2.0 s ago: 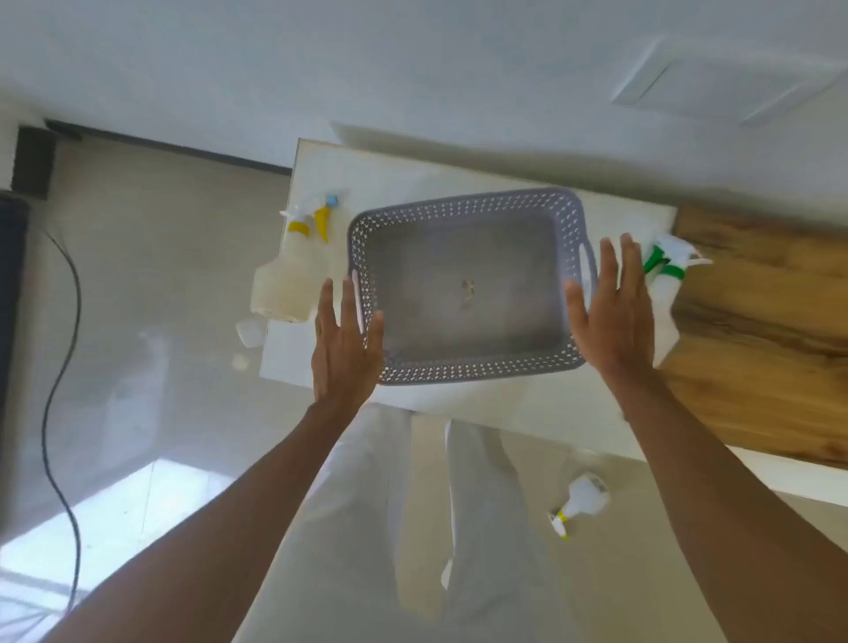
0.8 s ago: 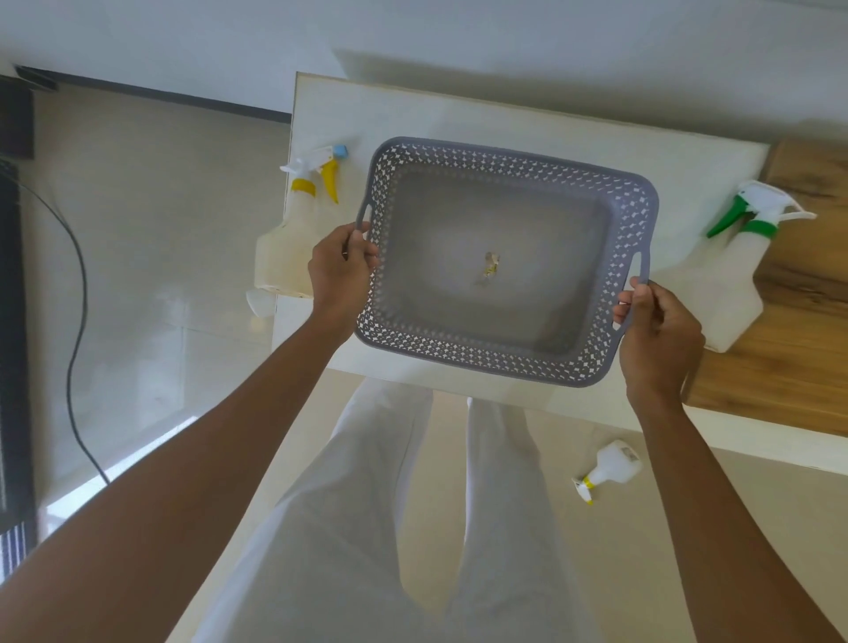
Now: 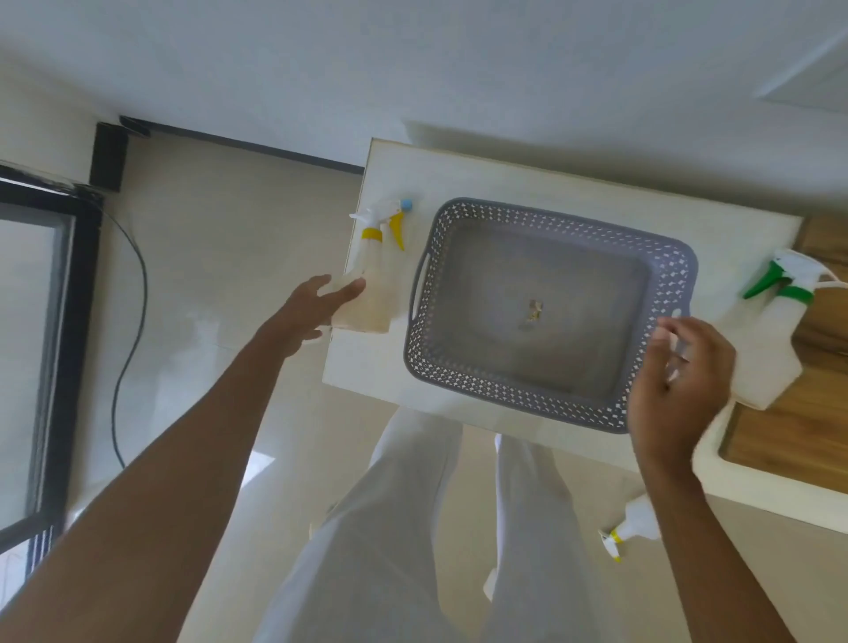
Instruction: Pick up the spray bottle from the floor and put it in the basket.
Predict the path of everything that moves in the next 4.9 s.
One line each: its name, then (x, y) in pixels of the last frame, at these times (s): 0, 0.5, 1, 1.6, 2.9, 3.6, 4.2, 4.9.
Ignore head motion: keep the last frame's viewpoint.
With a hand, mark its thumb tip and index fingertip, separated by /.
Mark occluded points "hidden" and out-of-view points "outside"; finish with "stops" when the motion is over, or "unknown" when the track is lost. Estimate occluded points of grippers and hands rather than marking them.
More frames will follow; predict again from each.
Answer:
spray bottle with yellow trigger and blue nozzle: (367, 278) (354, 271) (468, 257) (469, 236) (474, 244) stops
spray bottle with green trigger: (768, 338) (768, 338) (768, 338) (768, 338) (765, 327) (686, 375) (460, 329) (456, 334)
left hand: (363, 279)/(344, 280) (394, 292)/(334, 281) (488, 290)/(442, 261) (472, 276)/(442, 243) (792, 391)/(746, 318) (699, 438)/(658, 366) (461, 359)/(437, 324) (436, 364)/(421, 329)
right hand: (665, 334)/(664, 324) (435, 259)/(446, 238) (458, 253)/(480, 227) (471, 251)/(483, 224) (847, 346)/outside (755, 350)/(764, 323) (459, 354)/(473, 329) (440, 362)/(475, 335)

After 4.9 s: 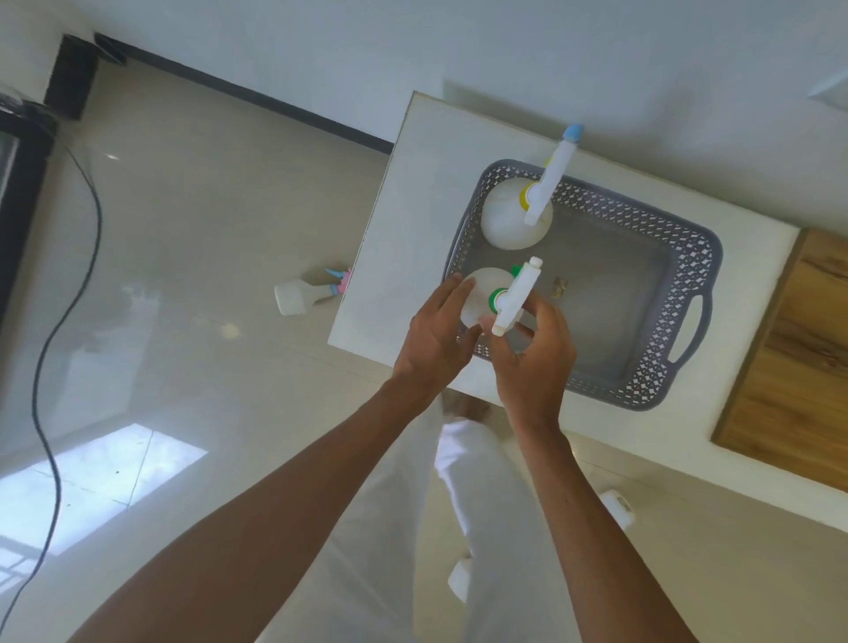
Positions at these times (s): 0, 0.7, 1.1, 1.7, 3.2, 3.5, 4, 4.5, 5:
spray bottle with pink head and blue trigger: (305, 296) (305, 296) (305, 296) (305, 296) (666, 366) (648, 280) (601, 246) stops
left hand: (473, 326)/(461, 288) (253, 366)/(233, 332) (249, 334)/(232, 302) (298, 316)/(282, 278) (640, 426)/(573, 328) (631, 326)/(589, 262) (593, 268)/(563, 236) (599, 330)/(579, 281) (615, 546)/(641, 518)
right hand: (486, 320)/(523, 296) (284, 376)/(295, 343) (270, 333)/(284, 294) (305, 313)/(321, 288) (723, 388)/(757, 344) (668, 298)/(697, 272) (622, 253)/(634, 235) (652, 312)/(681, 296) (651, 573)/(665, 570)

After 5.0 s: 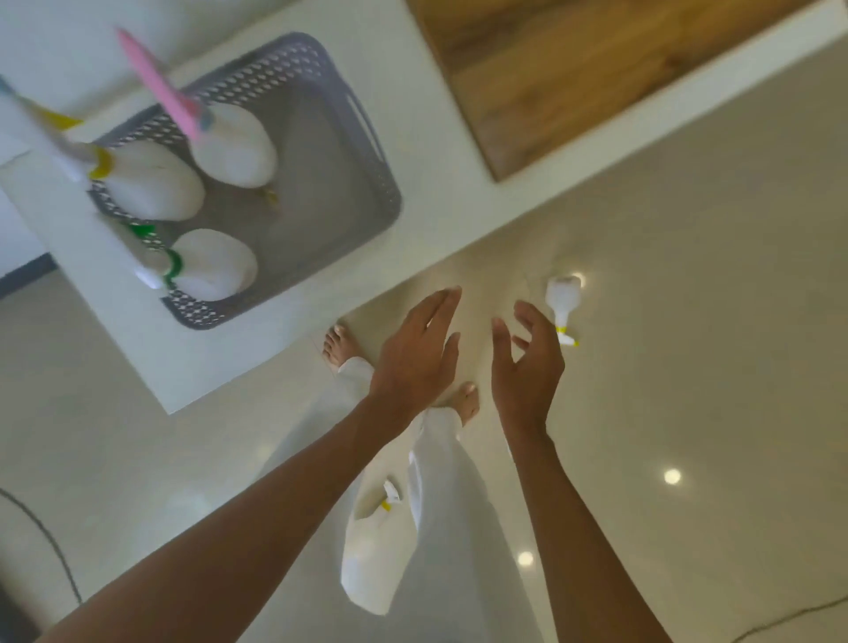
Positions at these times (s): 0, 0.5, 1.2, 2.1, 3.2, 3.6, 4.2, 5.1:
spray bottle with yellow collar and yellow nozzle: (563, 304) (563, 304) (566, 314) (540, 329) (278, 232) stops
left hand: (457, 335)/(458, 296) (551, 386)/(567, 360) (552, 297)/(585, 297) (564, 366)/(509, 299) (296, 241)/(259, 233) (303, 269)/(251, 251) (513, 438)/(525, 396) (521, 441)/(513, 431)
right hand: (504, 326)/(522, 311) (564, 446)/(581, 437) (568, 370)/(582, 364) (562, 331)/(583, 308) (271, 236)/(276, 212) (302, 250)/(315, 208) (515, 465)/(538, 444) (508, 449)/(530, 435)

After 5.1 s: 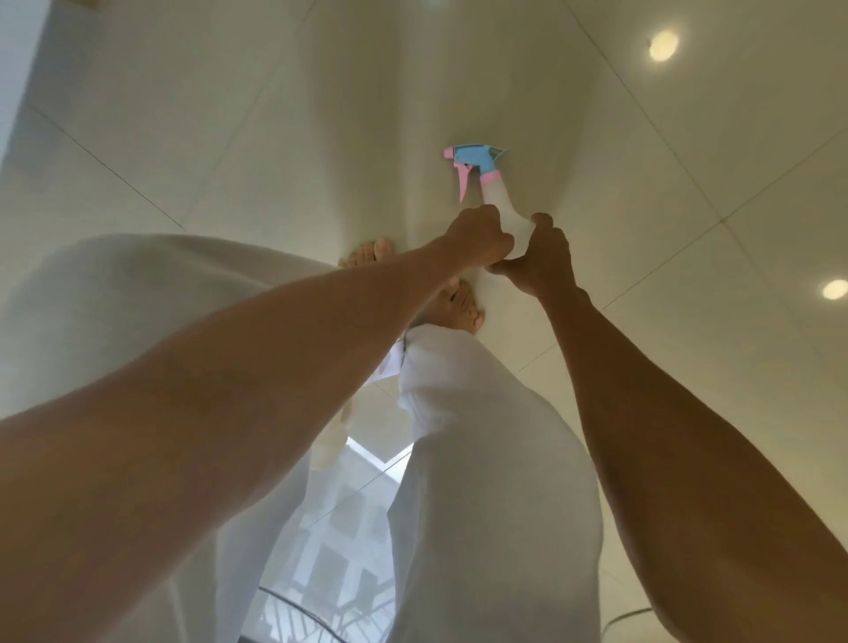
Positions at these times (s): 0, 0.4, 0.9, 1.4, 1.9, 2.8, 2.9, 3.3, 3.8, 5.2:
spray bottle with blue head and pink trigger: (504, 212) (496, 210) outside hidden hidden hidden hidden hidden hidden hidden
spray bottle with white head and yellow collar: (331, 437) (331, 437) (331, 437) (331, 437) (331, 437) (331, 437) (331, 437) (331, 437) (331, 437) (126, 545)
left hand: (504, 237)/(490, 227) (536, 227)/(478, 215) unknown
right hand: (486, 263)/(534, 227) (466, 272)/(546, 217) unknown

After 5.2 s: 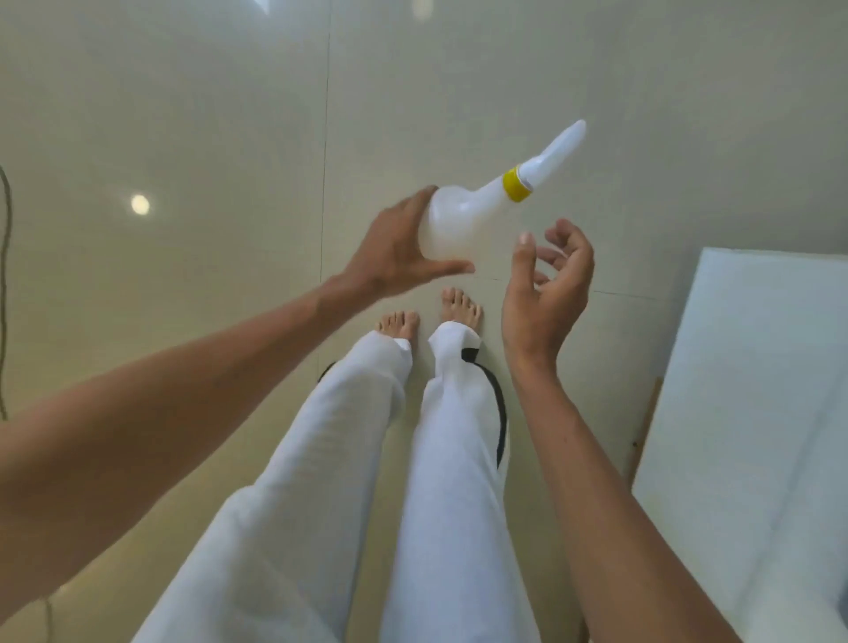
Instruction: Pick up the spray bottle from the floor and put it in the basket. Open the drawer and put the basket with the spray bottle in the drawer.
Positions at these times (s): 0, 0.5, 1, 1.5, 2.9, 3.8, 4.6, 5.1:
spray bottle with white head and yellow collar: (474, 212) outside outside outside outside stops
white cabinet drawer: hidden hidden hidden hidden (815, 538) (778, 511) (726, 512) (680, 497)
left hand: (470, 271)/(438, 195) outside outside outside (847, 290)/outside (735, 415)/(800, 400) (634, 429)/(678, 391) (567, 414)/(597, 378)
right hand: (530, 238)/(557, 228) outside outside outside (792, 558)/(806, 597) (694, 497)/(744, 533) (603, 493)/(632, 511) (535, 491)/(568, 505)

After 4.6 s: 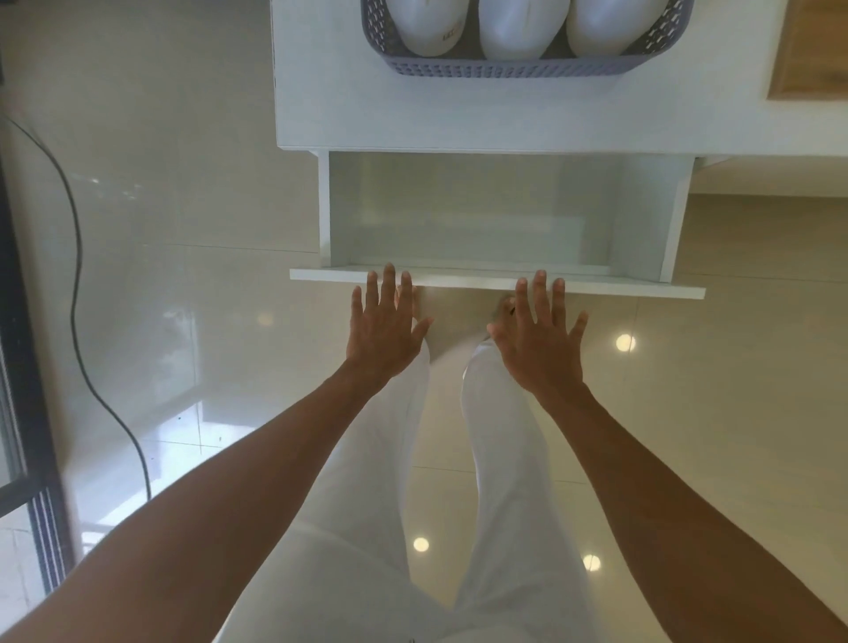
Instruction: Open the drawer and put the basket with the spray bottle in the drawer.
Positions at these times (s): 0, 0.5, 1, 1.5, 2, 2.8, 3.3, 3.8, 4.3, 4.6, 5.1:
gray perforated plastic basket: (523, 37) (523, 37) (523, 37) (523, 37) (523, 37) outside (519, 95) (489, 279) (489, 276) (486, 267) (484, 271)
white cabinet drawer: (501, 225) (495, 260) (485, 287) (493, 285) stops
left hand: (427, 317)/(401, 275) (418, 369)/(400, 335) (419, 405)/(399, 376) (406, 278)/(397, 262) outside outside (346, 92)/(348, 83) (340, 274)/(336, 258) (378, 272)/(381, 261) (388, 276)/(395, 271) (390, 280)/(389, 271)
right hand: (495, 327)/(526, 285) (491, 387)/(520, 344) (490, 424)/(512, 383) (537, 316)/(554, 294) outside outside (688, 50)/(667, 47) (639, 260)/(641, 246) (593, 278)/(600, 268) (569, 272)/(574, 264) (560, 276)/(562, 267)

